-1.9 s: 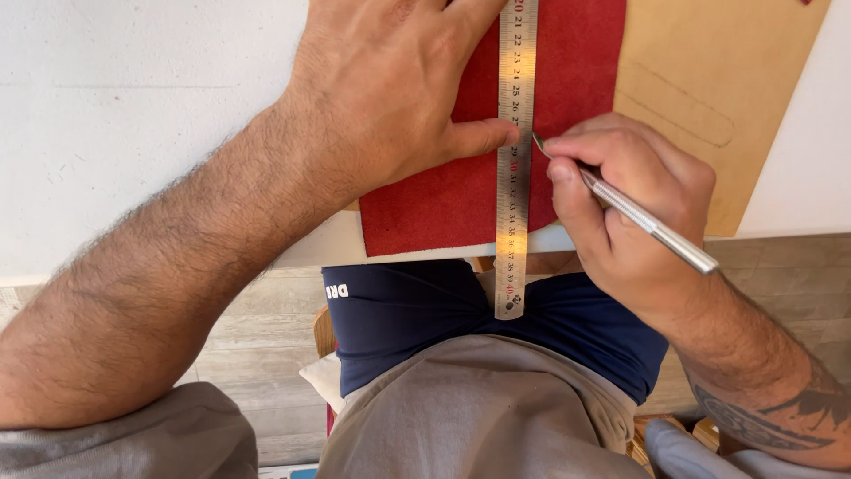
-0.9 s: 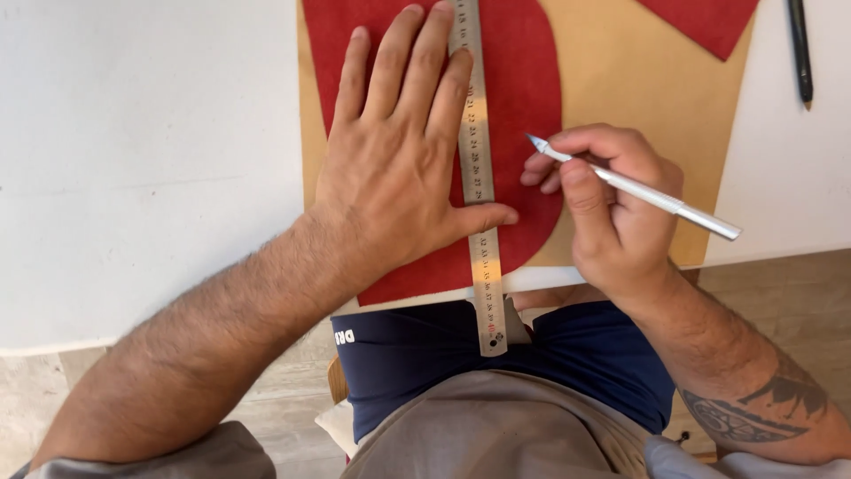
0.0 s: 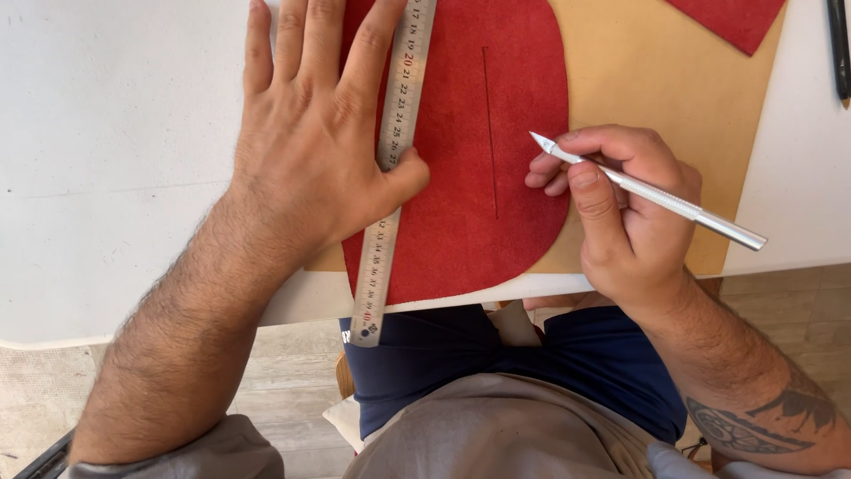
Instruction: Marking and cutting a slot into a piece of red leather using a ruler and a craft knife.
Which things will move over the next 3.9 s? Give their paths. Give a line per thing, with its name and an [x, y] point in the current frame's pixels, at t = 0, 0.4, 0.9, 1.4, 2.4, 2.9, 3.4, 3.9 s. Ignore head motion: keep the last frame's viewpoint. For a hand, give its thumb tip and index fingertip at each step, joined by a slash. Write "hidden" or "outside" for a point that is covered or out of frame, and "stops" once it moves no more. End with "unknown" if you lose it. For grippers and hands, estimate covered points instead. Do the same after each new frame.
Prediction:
silver craft knife: [648, 190] [655, 203] [623, 227] [644, 190] [669, 67] [691, 77] [654, 106] [623, 178]
steel ruler: [394, 162] [358, 274] [358, 274] [367, 213] [373, 92] [365, 88] [344, 78] [307, 173]
red leather piece with slit: [449, 133] [449, 133] [449, 133] [449, 133] [449, 133] [486, 132] [469, 140] [459, 164]
left hand: [414, 155]/outside [436, 172]/[477, 86] [464, 230]/[479, 138] [458, 125]/[427, 35] [453, 43]/outside [477, 2]/outside [448, 17]/outside [443, 65]/outside
right hand: [582, 161]/[567, 146] [555, 186]/[554, 181] [528, 206]/[529, 196] [543, 187]/[546, 179] [555, 79]/[639, 36] [567, 80]/[654, 55] [564, 88]/[624, 80] [548, 184]/[603, 171]

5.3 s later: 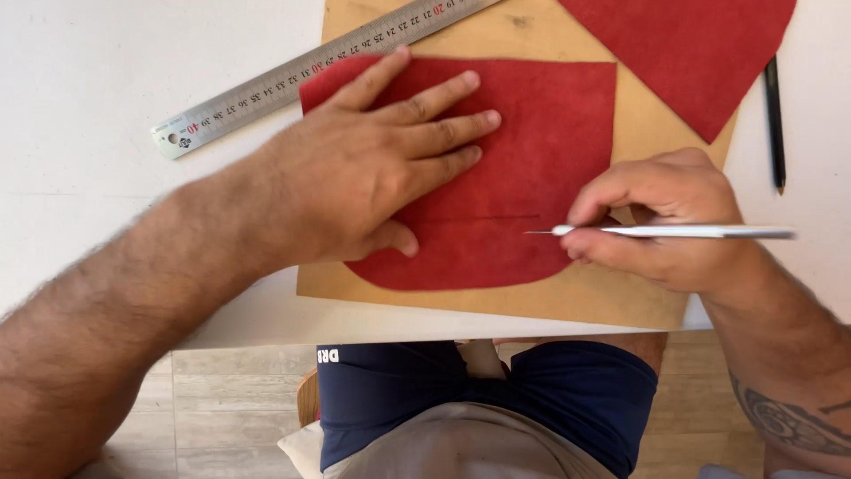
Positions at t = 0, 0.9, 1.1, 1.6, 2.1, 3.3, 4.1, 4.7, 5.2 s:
silver craft knife: [662, 232] [600, 173] [605, 169] [599, 175] [599, 189] [655, 199] [713, 194] [700, 197] [681, 196]
red leather piece with slit: [465, 173] [484, 112] [484, 112] [484, 112] [484, 112] [484, 112] [484, 112] [470, 160] [464, 153]
left hand: [411, 246]/[486, 156] [457, 201]/[452, 182] [454, 183]/[459, 191] [459, 186]/[459, 196] [452, 182]/[453, 200] [453, 181]/[453, 198] [457, 201]/[497, 184] [541, 267]/[540, 206] [538, 266]/[541, 203]
right hand: [561, 241]/[572, 229] [528, 170]/[528, 172] [532, 167]/[533, 170] [523, 169]/[526, 170] [523, 170]/[528, 176] [569, 176]/[574, 186] [663, 182]/[651, 181] [596, 180]/[610, 182] [578, 172]/[590, 179]

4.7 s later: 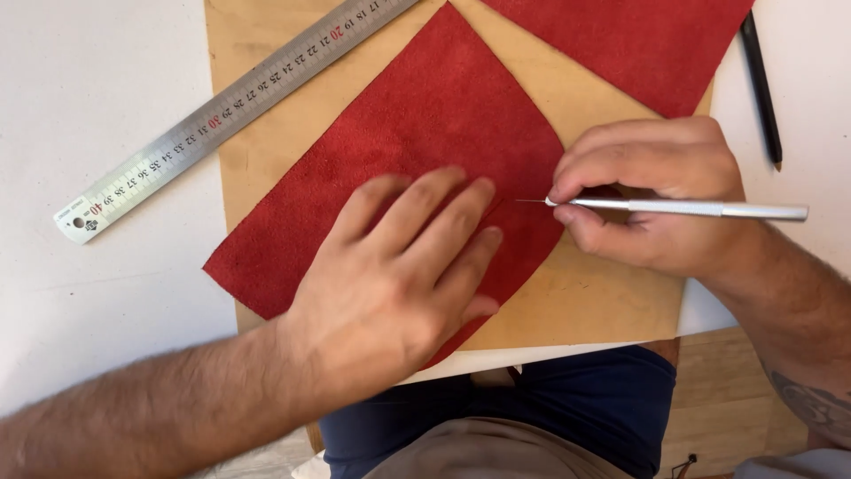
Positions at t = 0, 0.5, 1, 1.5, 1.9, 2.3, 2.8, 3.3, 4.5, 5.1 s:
silver craft knife: [662, 206] [640, 207] [637, 208] stops
left hand: [497, 300]/[483, 234] [496, 296]/[488, 227] [498, 295]/[491, 226] [498, 294]/[492, 225] [500, 290]/[490, 226] [501, 287]/[491, 226] [496, 284]/[492, 221] stops
right hand: [543, 197]/[559, 198] [524, 188]/[537, 195] [522, 194]/[535, 194] [522, 195]/[536, 196] [519, 196]/[533, 198] [514, 195]/[528, 199] [514, 188]/[522, 195] [516, 182]/[526, 197] [533, 174]/[531, 199] [541, 179]/[541, 197]

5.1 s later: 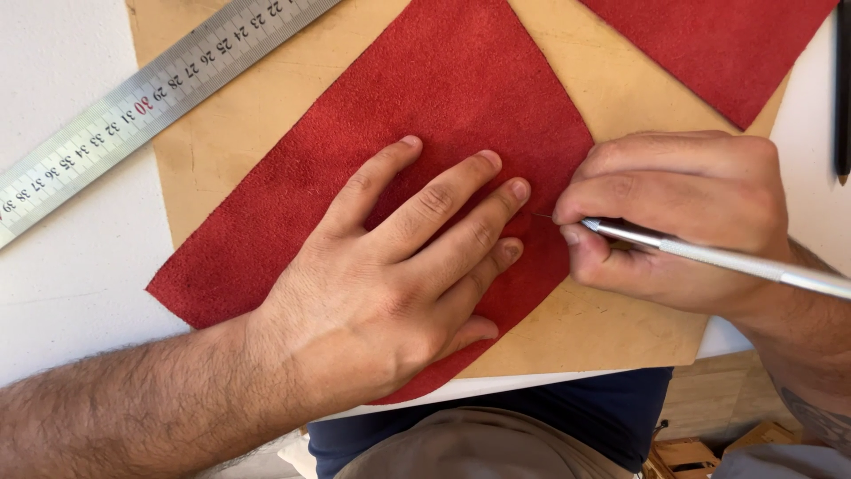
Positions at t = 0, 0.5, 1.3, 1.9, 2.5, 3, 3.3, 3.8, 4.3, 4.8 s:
silver craft knife: [697, 254] [849, 236] [693, 340] [668, 341] [664, 346] [663, 342] [665, 347] [660, 350] [663, 351] [682, 320]
red leather piece with slit: [388, 197] [429, 216] [458, 189] stops
left hand: [503, 315]/[505, 244] [467, 346]/[510, 277] [474, 333]/[470, 260] [470, 330]/[467, 259] [470, 331]/[464, 261] [472, 307]/[487, 285] [468, 304]/[486, 287] [469, 304]/[484, 286] [474, 311]/[483, 289] [478, 319]/[488, 285]
right hand: [571, 195]/[569, 218] [726, 233]/[720, 209] [544, 299]/[557, 307] [525, 293]/[538, 293] [517, 297]/[532, 300] [518, 284]/[534, 292] [523, 282]/[538, 295] [527, 279]/[541, 297] [538, 279]/[545, 299] [554, 287]/[569, 290]

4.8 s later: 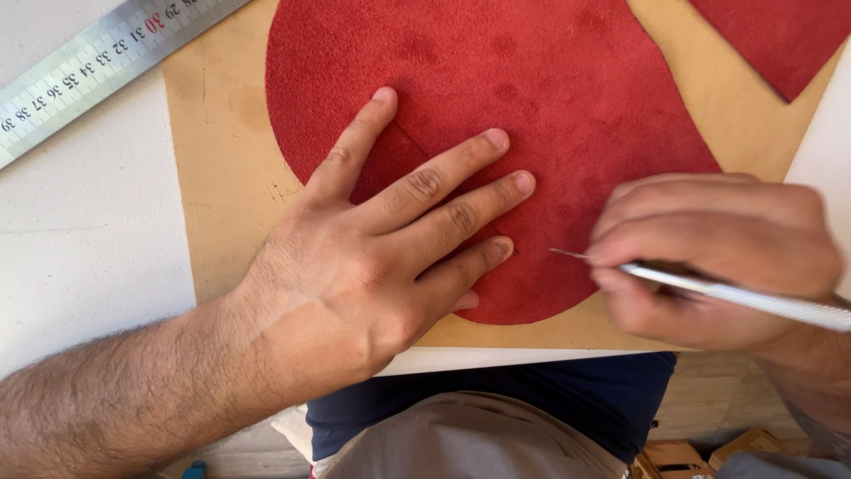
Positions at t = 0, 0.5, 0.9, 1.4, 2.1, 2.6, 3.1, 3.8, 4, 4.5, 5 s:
silver craft knife: [718, 289] [748, 344] [704, 371] [689, 369] [678, 381] [674, 384] [673, 386] [741, 367] [765, 296] [739, 284] [726, 283]
red leather piece with slit: [485, 133] [480, 143] [463, 147] stops
left hand: [497, 278]/[510, 245] [495, 314]/[543, 252] [487, 297]/[534, 261] [492, 291]/[534, 259] [488, 294]/[532, 260] [487, 295]/[533, 260] [487, 295]/[532, 261] [491, 291]/[532, 261] [496, 296]/[536, 262] [512, 309]/[535, 262] [510, 318]/[537, 261]
right hand: [581, 250]/[596, 256] [603, 281]/[600, 272] [589, 282]/[595, 285] [580, 276]/[585, 276] [577, 290]/[581, 288] [579, 292]/[581, 293] [582, 289]/[581, 292] [610, 291]/[614, 275] [600, 256]/[599, 255] [581, 266]/[585, 257] [577, 271]/[577, 262]

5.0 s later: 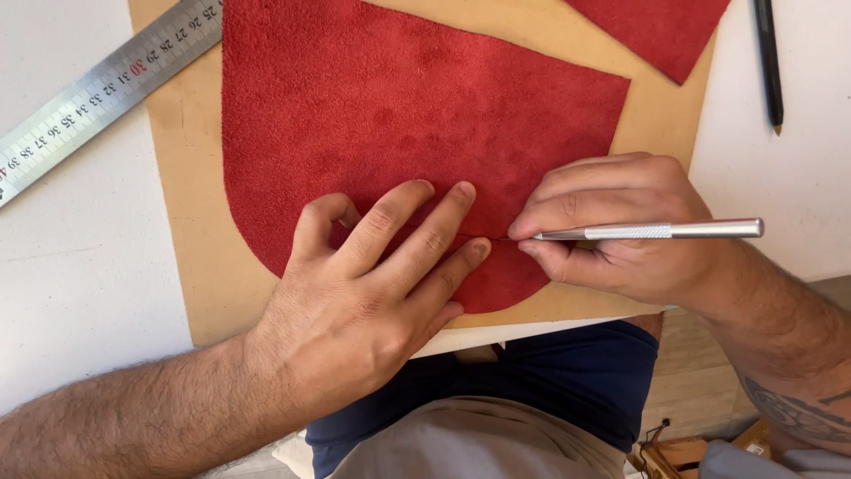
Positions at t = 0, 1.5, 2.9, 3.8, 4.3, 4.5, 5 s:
silver craft knife: [632, 232] [639, 309] [602, 322] [606, 319] [610, 320] [615, 322] [617, 325]
left hand: [465, 290]/[480, 237] [454, 281]/[470, 271] [450, 279]/[466, 272] stops
right hand: [514, 240]/[514, 232] [527, 253]/[537, 254] [511, 250]/[517, 250] [514, 251]/[519, 246] [516, 253]/[520, 249] [519, 254]/[525, 251] [522, 254]/[528, 251]

